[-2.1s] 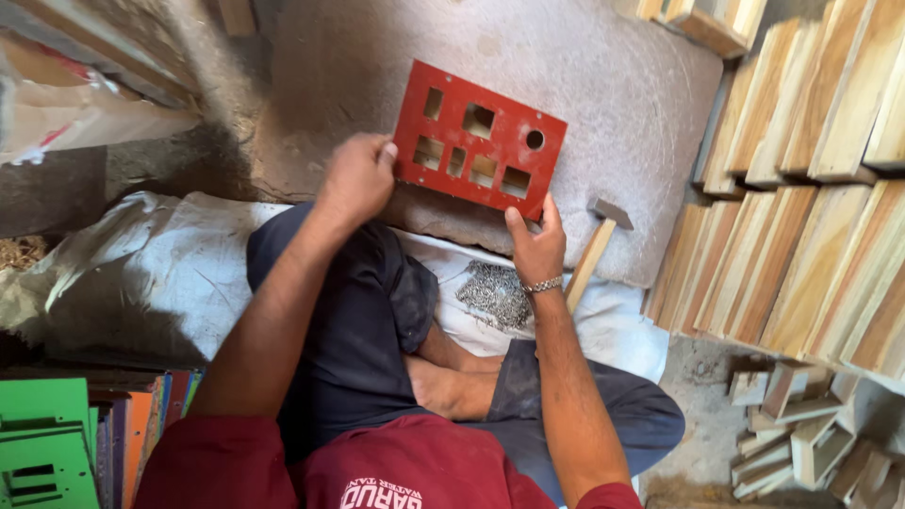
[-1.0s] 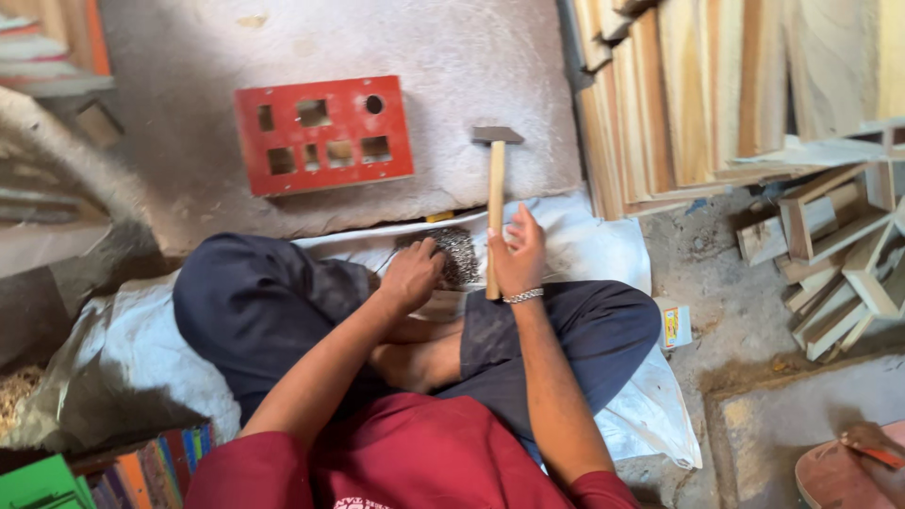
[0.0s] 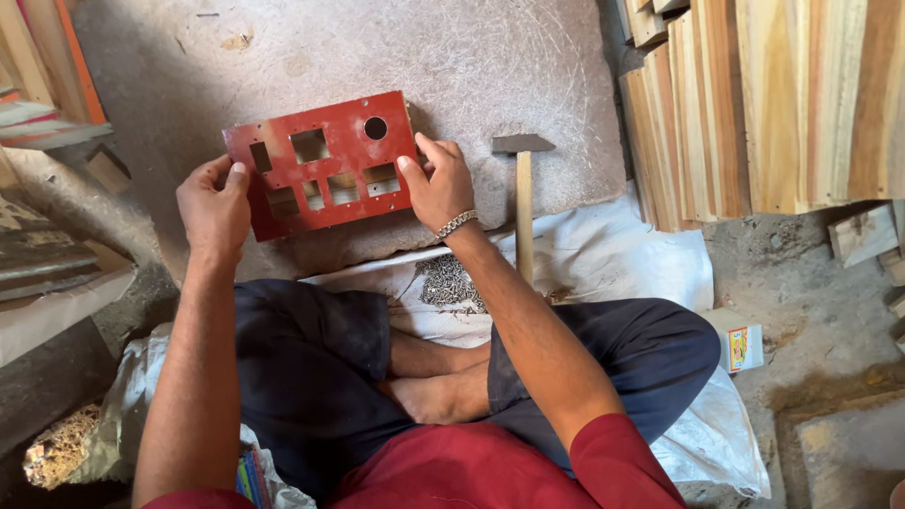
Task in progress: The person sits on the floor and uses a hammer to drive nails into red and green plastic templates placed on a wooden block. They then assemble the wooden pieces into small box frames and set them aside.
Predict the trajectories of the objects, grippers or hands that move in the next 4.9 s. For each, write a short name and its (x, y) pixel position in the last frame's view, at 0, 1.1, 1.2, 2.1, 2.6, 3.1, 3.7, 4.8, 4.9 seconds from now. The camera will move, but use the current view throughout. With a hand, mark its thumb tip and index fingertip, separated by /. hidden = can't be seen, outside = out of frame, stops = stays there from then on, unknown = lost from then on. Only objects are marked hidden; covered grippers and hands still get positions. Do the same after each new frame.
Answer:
wooden box frame with red cut-out panel: (325, 164) (322, 196) stops
hammer with wooden handle: (525, 209) (525, 209) (525, 209) (524, 248) (525, 238) (511, 237) (425, 194) (677, 204) (786, 296)
left hand: (239, 163)/(239, 154) (433, 327)/(443, 313) (444, 327)/(449, 320) (349, 175)/(351, 166) (370, 124)/(372, 117) (375, 130)/(376, 128) (376, 137)/(335, 91) (359, 141)/(326, 93) (356, 141)/(326, 96)
right hand: (402, 162)/(419, 137) (510, 301)/(540, 265) (514, 301)/(548, 266) (507, 288)/(540, 257) (513, 284)/(523, 255) (499, 281)/(522, 237) (445, 246)/(447, 197) (589, 229)/(623, 198) (525, 243)/(547, 222)

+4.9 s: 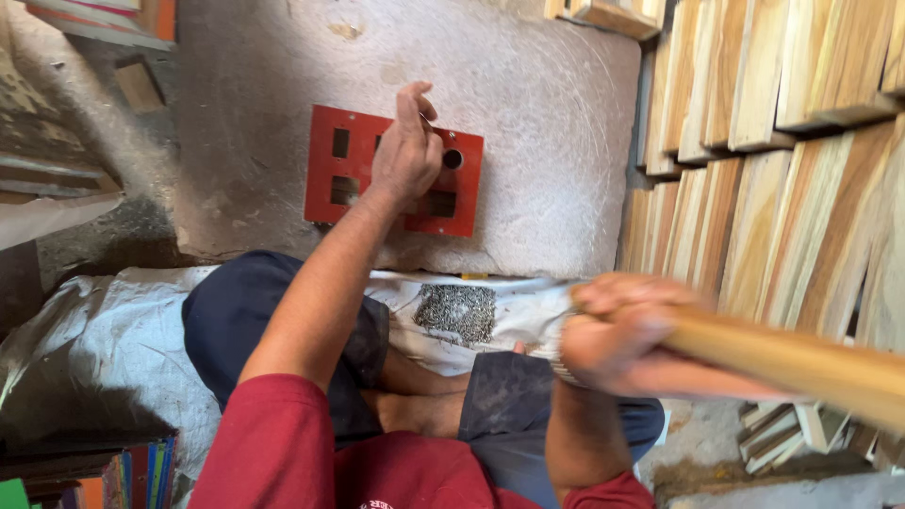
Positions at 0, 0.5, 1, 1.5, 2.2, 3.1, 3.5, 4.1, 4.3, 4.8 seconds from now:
hammer with wooden handle: (799, 362) (484, 204) (523, 292) (526, 289) (533, 272) (541, 262) (540, 258) (476, 243) (444, 202) (392, 164)
left hand: (429, 135)/(424, 86) (429, 138)/(429, 98) (454, 190)/(452, 167) (447, 330)/(446, 330) (363, 210)/(370, 200) (346, 100)/(346, 96) (349, 89)/(349, 89) (353, 93)/(353, 94) (350, 93)/(353, 86) (343, 102)/(298, 41)
right hand: (574, 272)/(600, 260) (478, 252)/(493, 214) (512, 315)/(533, 284) (518, 311)/(535, 277) (525, 295)/(542, 265) (532, 287)/(548, 257) (531, 286)/(547, 256) (466, 300)/(489, 258) (439, 266)/(460, 223) (403, 222)/(402, 170)

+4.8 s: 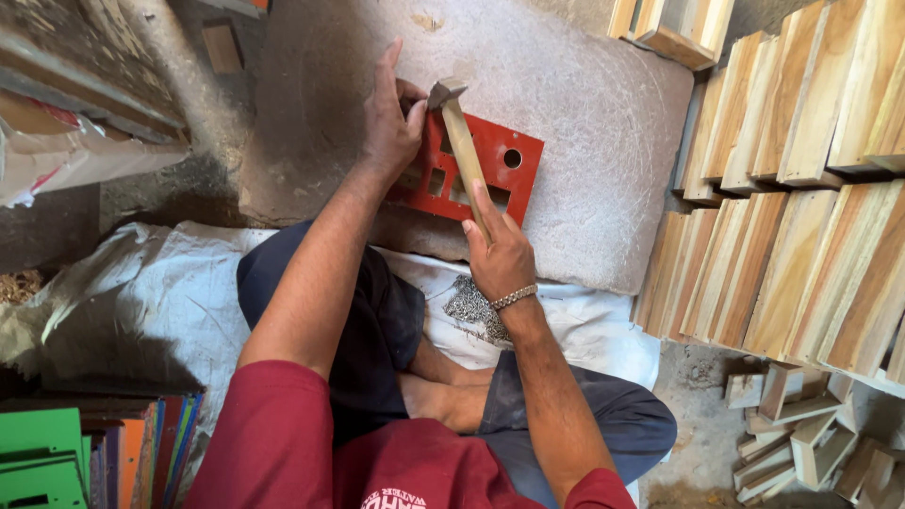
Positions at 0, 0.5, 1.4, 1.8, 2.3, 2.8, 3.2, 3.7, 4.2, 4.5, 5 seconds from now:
wooden box frame with red cut-out panel: (460, 161) (460, 161) (460, 161) (460, 161) (460, 161) (460, 161) (460, 161) (428, 136) (455, 139) (459, 167) (483, 192)
hammer with wooden handle: (470, 167) (475, 155) (476, 152) (478, 150) (540, 125) (488, 153) (511, 298) (516, 336) (515, 330) (525, 308) (519, 310)
left hand: (421, 100)/(395, 39) (419, 101)/(388, 40) (420, 100)/(388, 38) (422, 101)/(390, 38) (409, 105)/(394, 35) (410, 103)/(402, 50) (453, 138)/(452, 71) (451, 197)/(413, 96) (435, 134)/(399, 65) (425, 175)/(392, 140) (439, 199)/(411, 130)
right hand: (468, 223)/(478, 174) (467, 218)/(484, 173) (468, 222)/(486, 178) (468, 220)/(487, 177) (515, 213)/(540, 177) (475, 217)/(497, 176) (491, 345)/(519, 311) (496, 368)/(522, 331) (498, 357)/(523, 322) (508, 334)/(534, 301) (505, 331)/(528, 297)

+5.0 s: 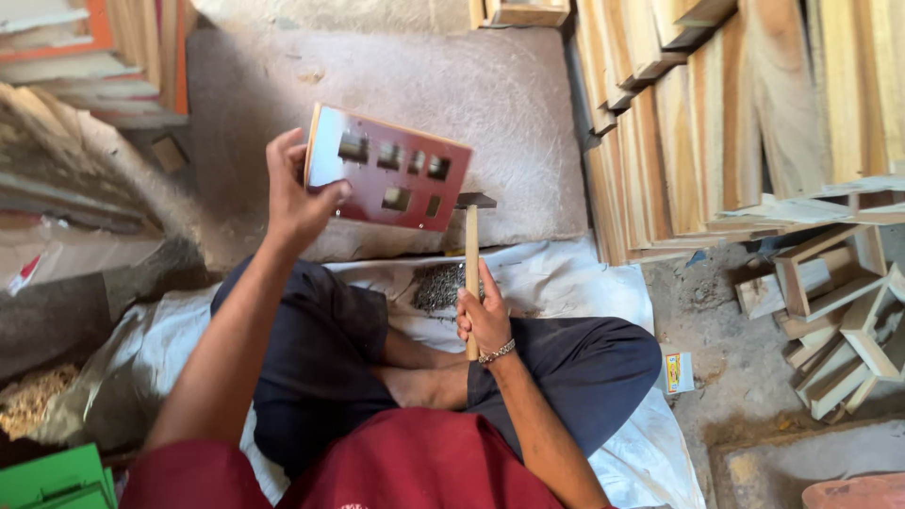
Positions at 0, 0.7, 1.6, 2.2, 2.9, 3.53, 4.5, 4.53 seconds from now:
wooden box frame with red cut-out panel: (386, 168) (366, 195) (364, 198) (359, 205) (375, 165) (364, 165) stops
hammer with wooden handle: (472, 269) (468, 263) (473, 242) (479, 242) (495, 246) stops
left hand: (347, 184)/(302, 135) (392, 238)/(360, 153) (413, 215)/(390, 182) (411, 215)/(390, 180) (403, 143)/(380, 125) (435, 269)/(434, 264) (385, 135)/(391, 124) (386, 130)/(390, 119)
right hand: (462, 289)/(480, 256) (455, 290)/(476, 255) (475, 294)/(483, 257) (484, 291)/(496, 257) (481, 281)/(504, 244) stops

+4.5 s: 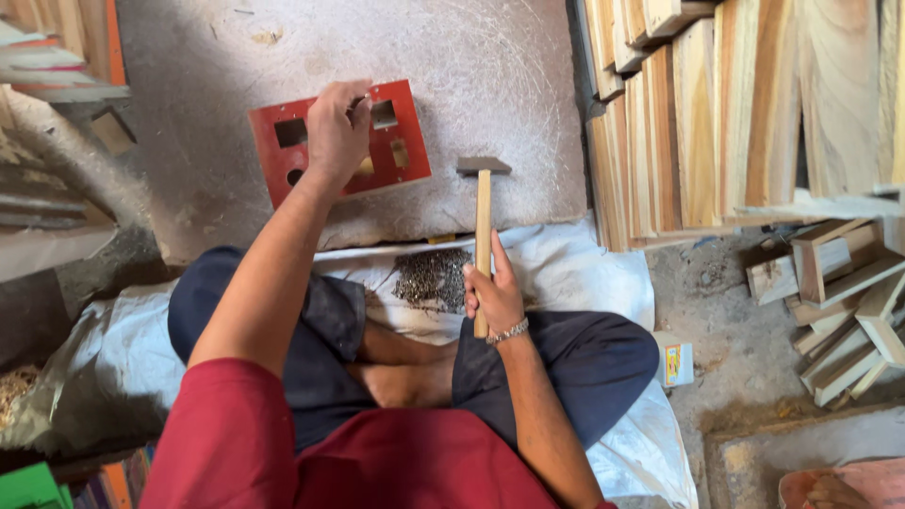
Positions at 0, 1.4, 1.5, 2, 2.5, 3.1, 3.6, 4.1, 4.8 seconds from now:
hammer with wooden handle: (482, 238) (437, 150) (430, 148) (428, 139) (423, 139) (430, 137) (427, 133) (493, 249) (498, 237)
left hand: (365, 103)/(370, 90) (383, 100)/(367, 64) (384, 101)/(361, 61) (385, 99)/(355, 55) (384, 98)/(354, 54) (380, 98)/(350, 52) (369, 101)/(355, 64) (396, 122)/(385, 96) (440, 288)/(438, 289)
right hand: (467, 269)/(492, 230) (437, 207)/(448, 159) (436, 202)/(444, 152) (435, 193)/(439, 143) (437, 193)/(440, 142) (439, 186)/(444, 135) (438, 193)/(442, 151) (478, 271)/(503, 234) (493, 257)/(509, 226)

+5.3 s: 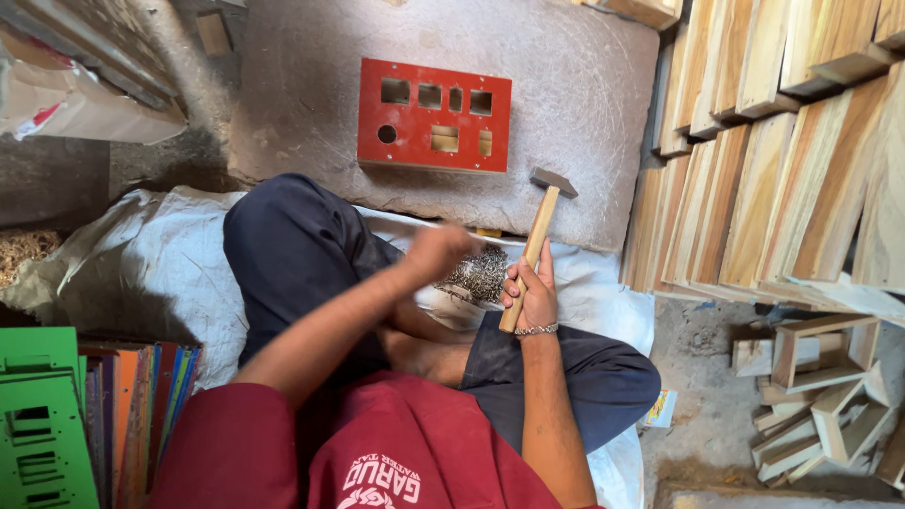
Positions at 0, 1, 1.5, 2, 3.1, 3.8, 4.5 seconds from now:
wooden box frame with red cut-out panel: (434, 116) (434, 116) (434, 116) (434, 116) (434, 116) (434, 116) (457, 95)
hammer with wooden handle: (533, 243) (510, 226) (453, 119) (433, 99) (421, 112) (494, 179) (470, 251)
left hand: (471, 244)/(476, 242) (408, 59)/(409, 55) (401, 58)/(392, 17) (400, 55)/outside (387, 63)/(373, 12) (382, 64)/(367, 18) (444, 113)/(449, 28)
right hand: (525, 261)/(545, 236) (486, 258)/(521, 226) (443, 178)/(464, 136) (433, 156)/(446, 108) (430, 164)/(437, 121) (475, 216)/(507, 180) (454, 272)/(484, 237)

